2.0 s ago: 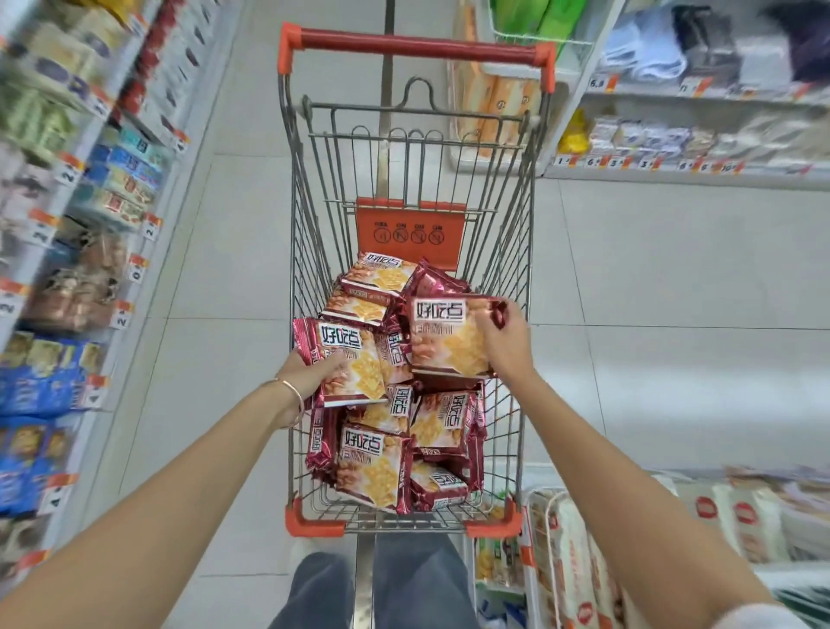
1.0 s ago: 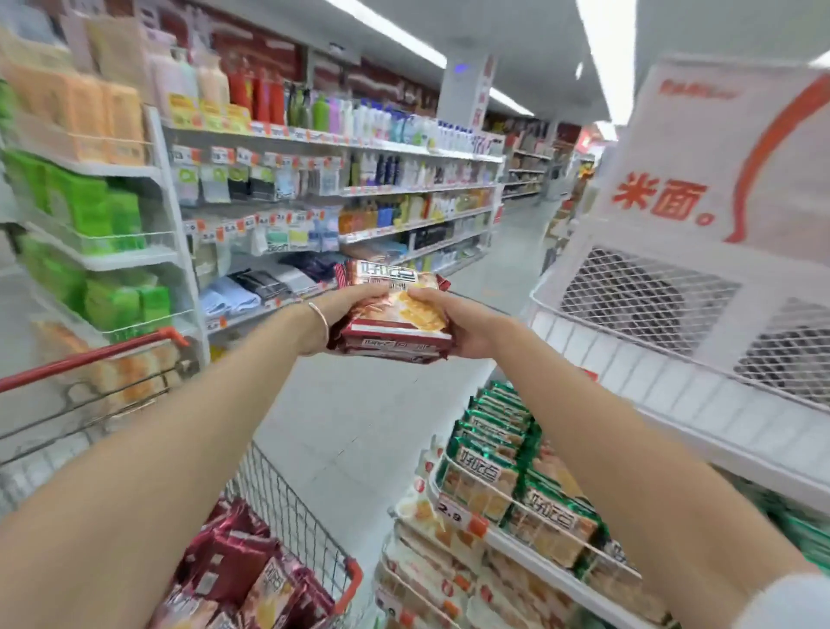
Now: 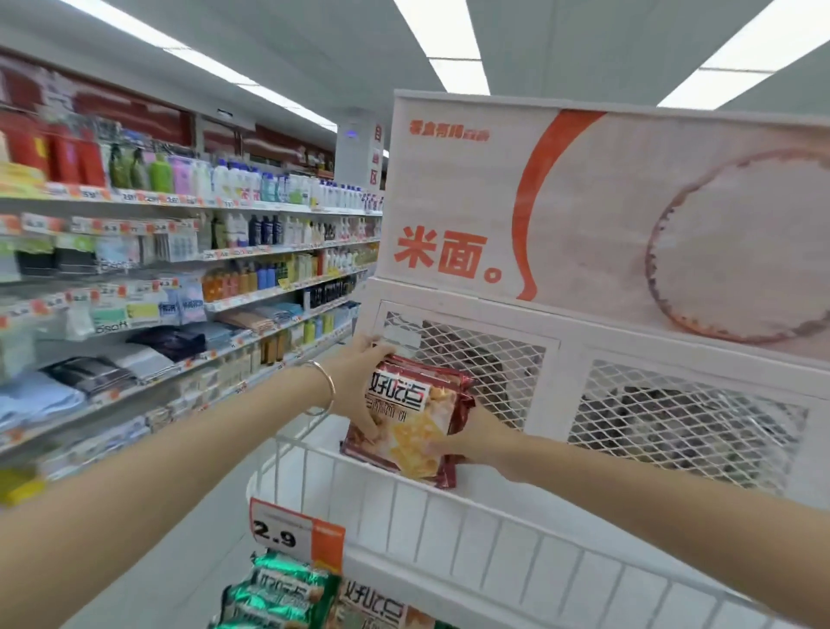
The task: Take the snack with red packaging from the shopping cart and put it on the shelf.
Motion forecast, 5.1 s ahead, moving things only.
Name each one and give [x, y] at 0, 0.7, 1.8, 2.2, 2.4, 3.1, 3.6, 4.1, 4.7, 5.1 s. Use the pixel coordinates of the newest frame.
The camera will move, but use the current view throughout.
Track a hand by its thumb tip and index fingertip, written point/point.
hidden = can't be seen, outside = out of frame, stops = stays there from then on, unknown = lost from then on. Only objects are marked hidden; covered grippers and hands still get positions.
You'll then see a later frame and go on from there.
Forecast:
red biscuit packet: [409, 419] [389, 405] hidden hidden hidden hidden hidden hidden [342, 431] [342, 431]
red biscuit packet: outside outside outside outside outside outside outside outside outside [266, 356]
left hand: [382, 439]/[391, 347] [396, 385]/[403, 340] outside outside outside outside outside outside outside [272, 300]/[267, 341]
right hand: [417, 458]/[433, 417] [412, 430]/[408, 372] outside outside outside outside outside outside outside [275, 370]/[319, 360]

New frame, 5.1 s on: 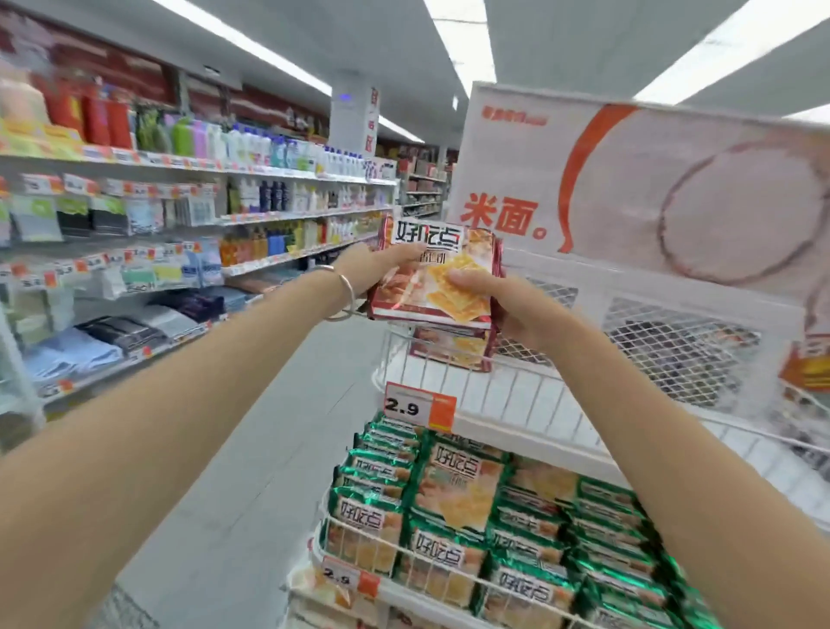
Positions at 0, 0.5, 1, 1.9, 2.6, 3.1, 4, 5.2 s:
red biscuit packet: [436, 274] [470, 348] [453, 342] [434, 356] stops
left hand: [428, 241]/[392, 276] [448, 333]/[432, 291] [430, 332]/[432, 291] [234, 389]/[226, 401] outside outside outside outside
right hand: [441, 282]/[442, 285] [481, 352]/[485, 354] [461, 320]/[462, 321] [301, 383]/[309, 335] outside outside outside outside

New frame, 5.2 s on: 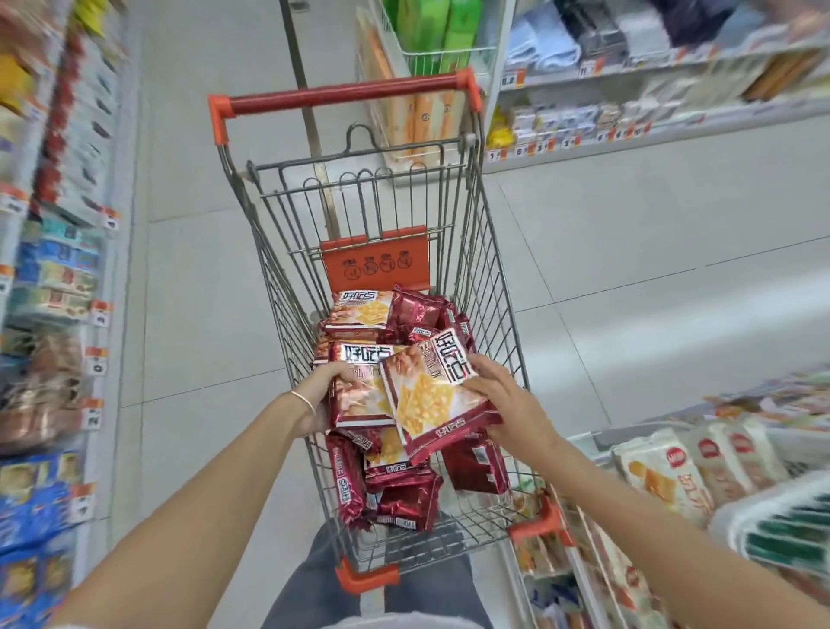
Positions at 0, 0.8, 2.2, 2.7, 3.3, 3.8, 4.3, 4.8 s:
red biscuit packet: [362, 386] [366, 379] hidden hidden outside stops
red biscuit packet: [434, 392] [429, 356] hidden hidden hidden hidden hidden hidden
left hand: [359, 390]/[362, 392] [397, 358]/[399, 377] unknown
right hand: [473, 422]/[462, 382] [475, 342]/[434, 368] unknown

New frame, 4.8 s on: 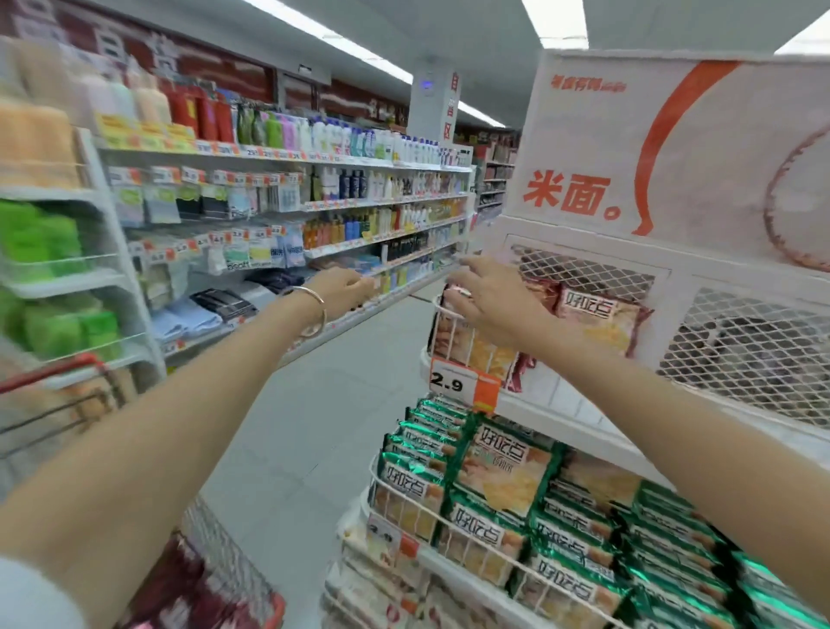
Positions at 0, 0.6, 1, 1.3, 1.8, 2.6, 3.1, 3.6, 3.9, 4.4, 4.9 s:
red biscuit packet: outside outside outside outside [133, 597] outside outside [52, 606] [8, 606] [57, 569] [96, 484]
red biscuit packet: hidden [150, 581] [150, 581] [150, 581] [150, 581] [114, 614] [81, 591] [76, 544] [98, 546] [59, 521] [105, 425]
left hand: [374, 278]/[356, 309] [76, 535]/[60, 586] outside outside [44, 625]/outside outside outside/[35, 626] [15, 548]/[13, 609] outside [24, 514]/[9, 557] [86, 404]/[85, 449]
right hand: [449, 291]/[452, 283] [171, 562]/[183, 554] outside/[197, 624] outside/[222, 623] [189, 603]/[172, 581] [150, 590]/[134, 577] [144, 558]/[121, 545] [118, 496]/[118, 499] [100, 518]/[82, 514] [45, 488]/[89, 488] [111, 404]/[117, 433]

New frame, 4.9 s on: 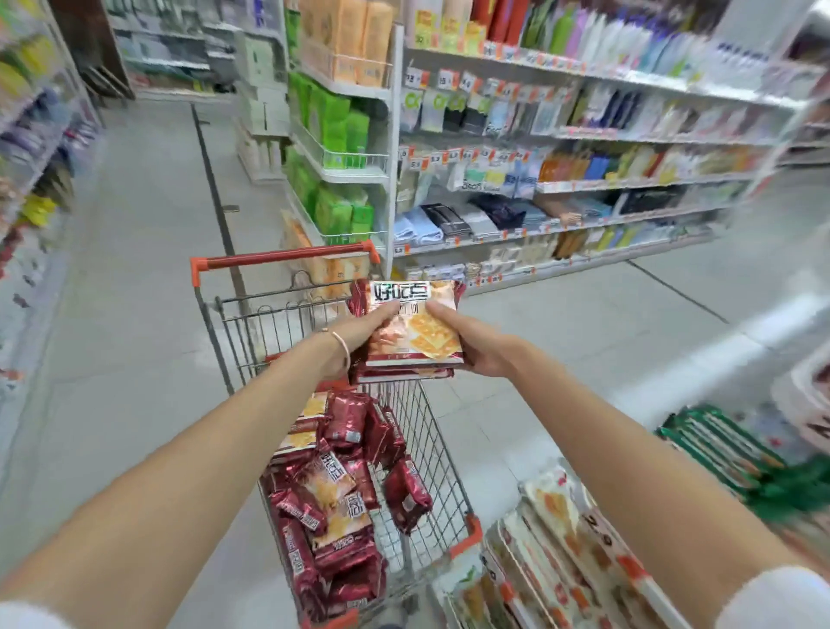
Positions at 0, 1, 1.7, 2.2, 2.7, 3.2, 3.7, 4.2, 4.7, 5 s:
red biscuit packet: [412, 323] outside outside outside stops
red biscuit packet: [298, 508] [298, 508] [298, 508] [298, 508] [298, 508] [298, 508] [278, 503] [342, 449] [358, 453] [321, 465]
left hand: [408, 301]/[387, 335] outside outside [642, 306]/[606, 286] [358, 384]/[351, 386] [244, 451]/[248, 452] [207, 524]/[210, 525] [264, 438]/[268, 438] [360, 425]/[333, 436] [324, 437]/[285, 452]
right hand: [423, 307]/[417, 332] outside outside outside [453, 441]/[450, 427] [368, 471]/[373, 476] [269, 518]/[271, 489] [370, 435]/[367, 431] [347, 411]/[344, 413] [398, 489]/[396, 485]

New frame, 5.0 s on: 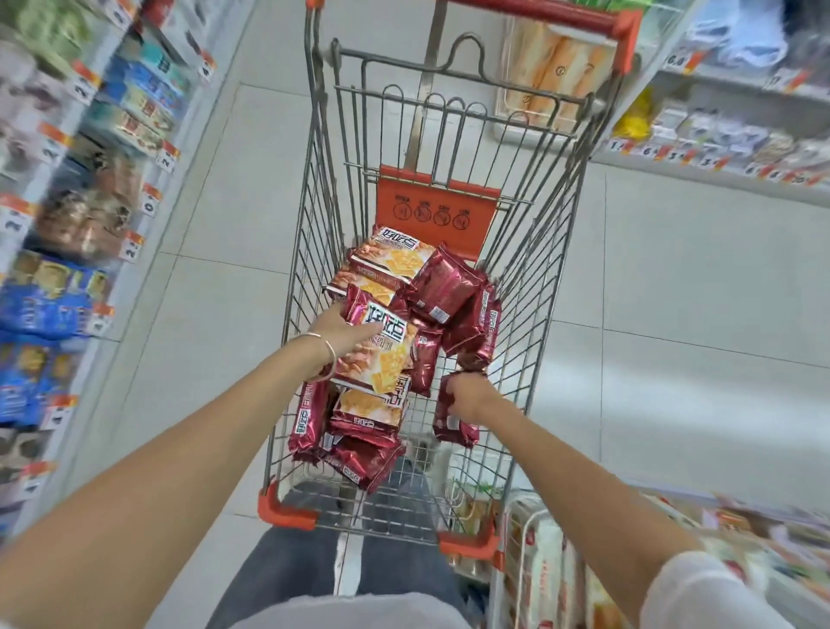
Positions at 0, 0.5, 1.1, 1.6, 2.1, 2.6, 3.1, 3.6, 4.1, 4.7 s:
red biscuit packet: [373, 348] [365, 346] [368, 330] [390, 345] [521, 585] hidden hidden hidden hidden hidden
red biscuit packet: [456, 410] [453, 399] [480, 318] [469, 305] [683, 444] hidden hidden hidden hidden hidden
left hand: [387, 324]/[347, 305] [354, 313]/[345, 321] [351, 287]/[325, 305] [443, 280]/[382, 262] outside/[615, 457] unknown
right hand: [451, 412]/[454, 403] [453, 422]/[450, 388] [521, 347]/[507, 335] [488, 324]/[473, 324] [824, 466]/[660, 453] unknown

